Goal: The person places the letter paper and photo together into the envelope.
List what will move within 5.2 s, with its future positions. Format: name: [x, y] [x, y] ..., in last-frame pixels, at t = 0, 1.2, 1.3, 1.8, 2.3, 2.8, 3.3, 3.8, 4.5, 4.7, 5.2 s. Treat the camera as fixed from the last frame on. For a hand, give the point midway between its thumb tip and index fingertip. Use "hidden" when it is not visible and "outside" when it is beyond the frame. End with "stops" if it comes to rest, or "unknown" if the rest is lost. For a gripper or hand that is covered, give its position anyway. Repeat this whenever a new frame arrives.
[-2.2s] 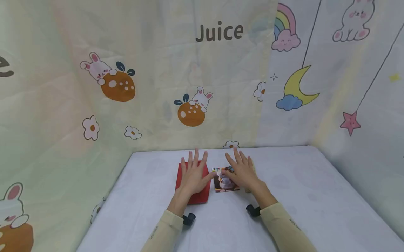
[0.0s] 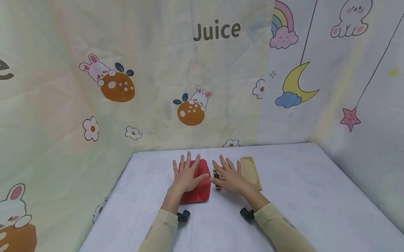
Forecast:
left hand: [204, 166] [201, 178] [202, 179] [201, 184] [200, 185] [200, 188] [199, 188] [199, 187] [199, 184] stops
right hand: [213, 171] [207, 189] [207, 190] unknown

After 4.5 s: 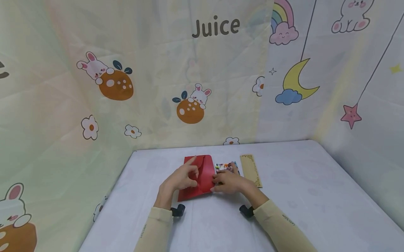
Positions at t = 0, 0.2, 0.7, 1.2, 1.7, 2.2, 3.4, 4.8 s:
colorful photo: [228, 174] [228, 174] [228, 174] [228, 175] [228, 175] [228, 175] [226, 164] [218, 163]
right hand: [213, 187] [212, 184] [221, 172] [228, 171] [228, 172] [227, 173] [229, 163] [222, 162]

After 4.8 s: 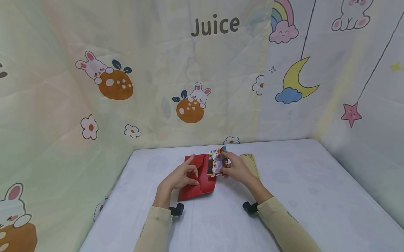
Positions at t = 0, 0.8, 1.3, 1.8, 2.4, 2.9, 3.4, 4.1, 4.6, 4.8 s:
colorful photo: [218, 162] [211, 170] [208, 169] [203, 171] stops
right hand: [222, 161] [217, 169] [214, 168] [204, 170] [204, 167] [202, 170] [202, 172] [213, 162] [227, 155] [233, 158]

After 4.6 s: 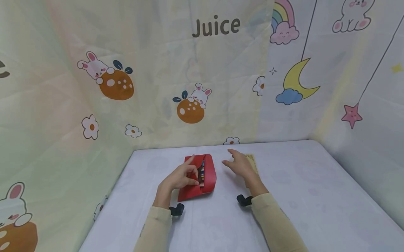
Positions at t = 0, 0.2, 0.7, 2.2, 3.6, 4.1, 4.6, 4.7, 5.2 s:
folded beige letter paper: [252, 169] [252, 169] hidden [247, 171] [235, 162] [232, 157] [226, 156] [226, 156] [219, 158]
right hand: [228, 156] [233, 159] [237, 163] [245, 163] [236, 154] [235, 149] [231, 150] [231, 150] [224, 153]

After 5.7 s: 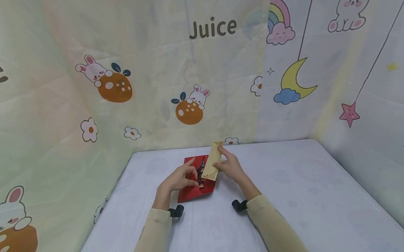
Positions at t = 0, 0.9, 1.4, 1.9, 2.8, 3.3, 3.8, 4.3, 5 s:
folded beige letter paper: [213, 161] [207, 172] [207, 174] [207, 174] [207, 175] [206, 175] [204, 175] [203, 177] [201, 179]
right hand: [217, 155] [209, 166] [208, 171] [207, 172] [207, 172] [206, 174] [208, 169] [202, 177] [200, 182]

